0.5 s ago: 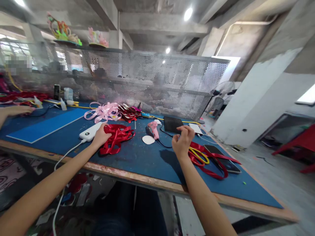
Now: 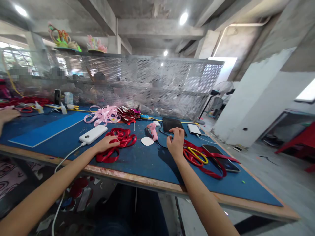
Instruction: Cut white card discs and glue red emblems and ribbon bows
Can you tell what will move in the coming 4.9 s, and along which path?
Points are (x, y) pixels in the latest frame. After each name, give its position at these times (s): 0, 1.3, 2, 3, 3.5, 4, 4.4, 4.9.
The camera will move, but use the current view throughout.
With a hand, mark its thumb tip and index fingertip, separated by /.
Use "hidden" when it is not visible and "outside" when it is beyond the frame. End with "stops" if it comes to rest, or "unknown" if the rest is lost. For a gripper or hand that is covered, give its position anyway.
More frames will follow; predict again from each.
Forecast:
bunch of red ribbons: (116, 144) (114, 147) (116, 145) (126, 99) (127, 106) stops
pink glue gun: (152, 130) (152, 130) (152, 130) (152, 130) (152, 130) (152, 130) (153, 131) (153, 124)
left hand: (118, 143)/(119, 142) (119, 150)/(123, 146) (114, 145)/(119, 142) (134, 98)/(132, 98) (138, 106)/(137, 107) (145, 148)/(143, 149) (148, 142)/(147, 144) (144, 136)/(145, 139)
right hand: (171, 137)/(169, 132) (170, 137)/(169, 132) (164, 138)/(162, 134) unknown

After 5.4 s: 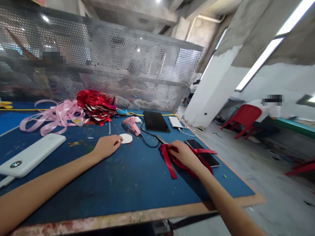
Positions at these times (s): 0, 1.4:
long red ribbon strip: (180, 157) (169, 151)
left hand: (120, 141)/(122, 142) (151, 148)/(145, 147)
right hand: (169, 149)/(167, 148) (176, 161)/(178, 163)

